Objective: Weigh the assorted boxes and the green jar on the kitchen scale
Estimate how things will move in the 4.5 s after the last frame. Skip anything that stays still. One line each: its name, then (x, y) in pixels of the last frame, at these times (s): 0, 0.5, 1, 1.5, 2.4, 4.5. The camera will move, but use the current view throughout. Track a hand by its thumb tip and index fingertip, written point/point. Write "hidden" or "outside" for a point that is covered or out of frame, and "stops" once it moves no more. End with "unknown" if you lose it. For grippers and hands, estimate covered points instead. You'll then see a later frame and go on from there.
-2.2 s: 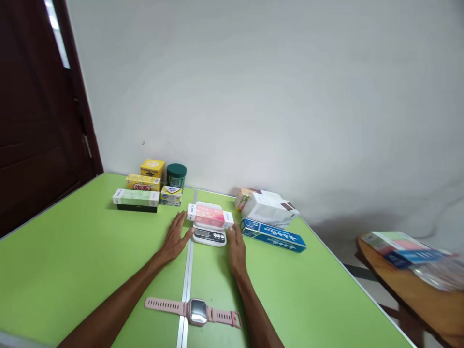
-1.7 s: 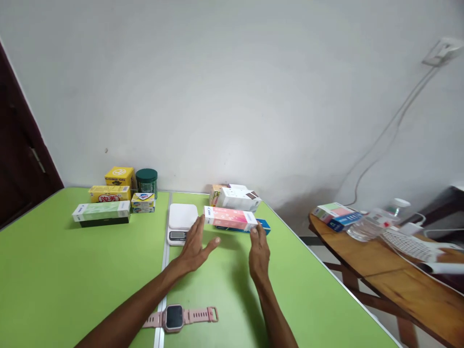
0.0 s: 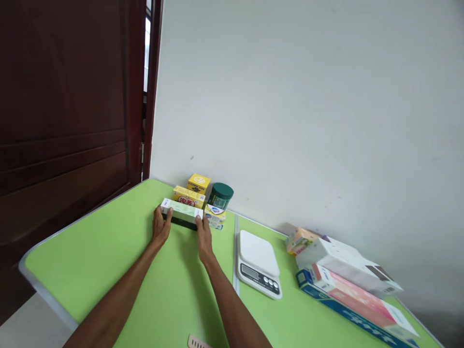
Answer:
light green and white long box: (182, 210) (248, 236) (263, 251) (263, 251) (364, 287) (355, 290)
left hand: (171, 207)/(164, 203) (229, 250)/(218, 224) (236, 250)/(224, 232) (247, 260)/(236, 236) (348, 300)/(325, 261) (231, 238)/(218, 225)
right hand: (199, 216)/(202, 211) (280, 254)/(275, 243) unknown

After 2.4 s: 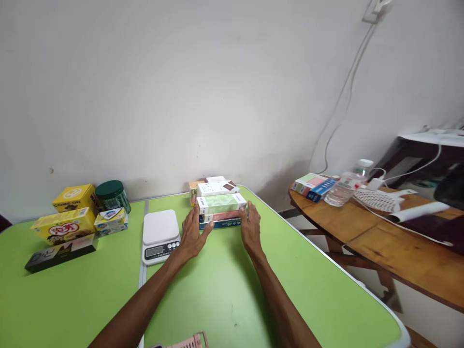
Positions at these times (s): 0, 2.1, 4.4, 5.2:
small white and yellow soap box: (112, 221) (112, 221) (111, 225) (82, 287)
left hand: (210, 223)/(198, 203) (124, 239)/(117, 232) (106, 238)/(97, 231) (72, 310)/(65, 286)

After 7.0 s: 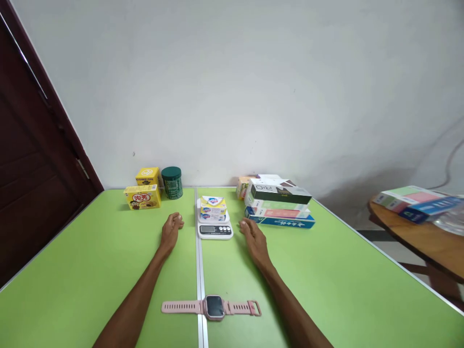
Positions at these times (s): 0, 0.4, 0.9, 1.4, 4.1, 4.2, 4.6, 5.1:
small white and yellow soap box: (213, 209) (213, 209) (214, 206) (292, 236) (315, 233) stops
yellow snack box with red lettering: (143, 197) (143, 197) (143, 197) (143, 197) (215, 205) stops
left hand: (181, 216)/(180, 215) (199, 221)/(188, 204) (211, 217)/(206, 205) (288, 252)/(276, 230) (200, 230)/(192, 204) (201, 231)/(194, 205) (185, 225)/(177, 210) (204, 226)/(192, 205)
right hand: (243, 222)/(240, 222) (228, 218)/(234, 201) (219, 218)/(220, 202) (304, 248)/(295, 221) (224, 219)/(230, 203) (226, 223)/(230, 206) (235, 226)/(237, 218) (229, 225)/(236, 207)

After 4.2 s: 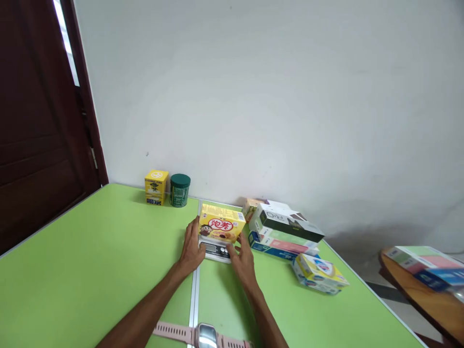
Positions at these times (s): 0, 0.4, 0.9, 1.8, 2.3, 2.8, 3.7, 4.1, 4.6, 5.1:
yellow snack box with red lettering: (221, 223) (220, 223) (218, 224) (273, 258) (280, 248) stops
yellow cube box: (157, 187) (157, 187) (157, 187) (157, 187) (157, 187) (157, 187) (158, 185) (148, 209) (196, 215) (219, 210)
left hand: (200, 246)/(199, 217) (184, 235)/(178, 217) (205, 242)/(197, 216) (256, 283)/(248, 249) (255, 254)/(256, 236) (188, 241)/(180, 219) (166, 199)/(148, 192) (155, 226)/(140, 220) (202, 237)/(185, 224) (227, 230)/(210, 217)
right hand: (229, 243)/(235, 226) (236, 248)/(239, 239) (232, 246)/(241, 229) (272, 282)/(284, 268) (270, 276)/(278, 260) (237, 253)/(235, 242) (169, 218)/(174, 206) (162, 233)/(166, 216) (205, 244)/(211, 227) (229, 238)/(231, 222)

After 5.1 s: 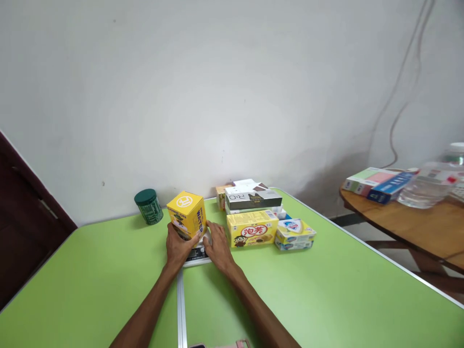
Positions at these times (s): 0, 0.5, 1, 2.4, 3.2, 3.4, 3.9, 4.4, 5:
yellow cube box: (187, 216) (188, 218) (188, 218) (309, 259) (314, 246) stops
dark green jar: (149, 206) (149, 206) (149, 206) (149, 206) (149, 206) (149, 206) (151, 207) (137, 231) (177, 218)
left hand: (199, 233)/(181, 226) (161, 248)/(154, 242) (163, 249)/(156, 244) (315, 297)/(294, 257) (160, 240)/(150, 233) (161, 230)/(143, 225) (161, 219)/(147, 212) (148, 246)/(137, 237) (188, 236)/(175, 222)
right hand: (206, 239)/(204, 221) (219, 258)/(218, 240) (213, 251)/(218, 236) (327, 287)/(315, 246) unknown

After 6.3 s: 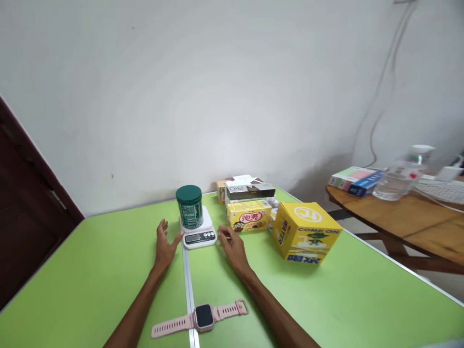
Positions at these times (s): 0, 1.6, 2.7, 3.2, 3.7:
yellow cube box: (304, 233) (304, 233) (333, 274) (222, 226) (198, 203)
dark green jar: (190, 207) (264, 229) stops
left hand: (180, 230)/(165, 220) (276, 242)/(245, 211) unknown
right hand: (220, 233)/(217, 231) (297, 260)/(302, 242) (335, 295)/(349, 265) (215, 246)/(227, 212) (192, 211)/(197, 193)

